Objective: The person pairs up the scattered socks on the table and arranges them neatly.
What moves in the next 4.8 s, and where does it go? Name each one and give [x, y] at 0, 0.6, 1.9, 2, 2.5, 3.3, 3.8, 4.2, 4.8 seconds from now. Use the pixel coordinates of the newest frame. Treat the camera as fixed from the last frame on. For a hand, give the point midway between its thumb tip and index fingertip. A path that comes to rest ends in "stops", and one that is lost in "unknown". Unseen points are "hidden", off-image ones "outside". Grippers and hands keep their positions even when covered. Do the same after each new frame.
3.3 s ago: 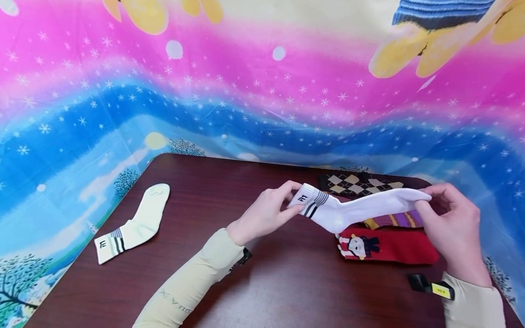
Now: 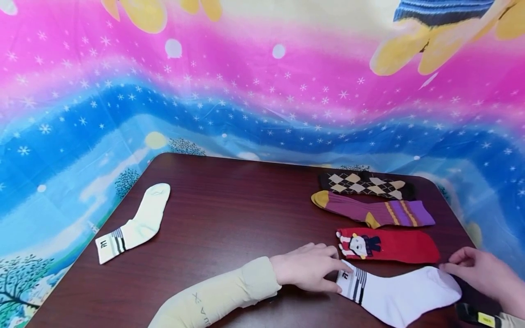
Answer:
left hand: [350, 284] [338, 212] [278, 164] [275, 165] [257, 169] [227, 169] [210, 164] [188, 167] [156, 196]
right hand: [452, 269] [421, 202] [339, 165] [334, 167] unknown

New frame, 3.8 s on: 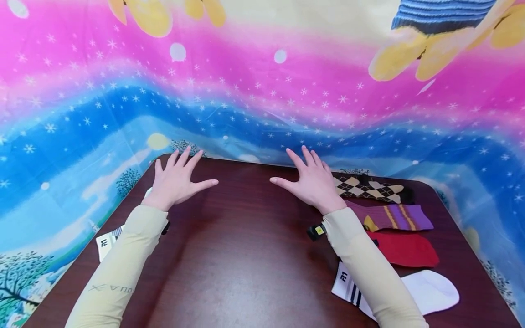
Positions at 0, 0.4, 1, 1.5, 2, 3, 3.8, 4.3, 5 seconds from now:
white sock with black stripes: [120, 234] [120, 234] [120, 234] [146, 224] [160, 220] [188, 225] [194, 220] [200, 221] [206, 221]
left hand: [210, 165] [188, 168] [157, 196] [144, 217] [162, 217] [193, 220] [169, 221] [172, 223] [177, 219]
right hand: [283, 163] [265, 160] [237, 169] [208, 177] [202, 194] [207, 205] [220, 201] [227, 197] [235, 203]

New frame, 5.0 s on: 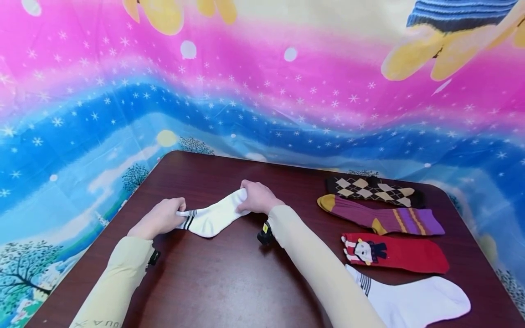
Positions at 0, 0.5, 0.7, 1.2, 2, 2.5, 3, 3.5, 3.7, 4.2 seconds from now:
white sock with black stripes: [214, 217] [220, 200] [225, 190] [242, 180] [268, 173] [287, 176] [307, 182] [333, 191] [342, 191] [378, 212]
left hand: [183, 216] [191, 192] [198, 183] [211, 172] [235, 166] [251, 169] [269, 174] [290, 183] [294, 186] [324, 204]
right hand: [241, 201] [250, 188] [255, 182] [274, 173] [309, 167] [332, 164] [357, 169] [392, 178] [405, 183] [451, 202]

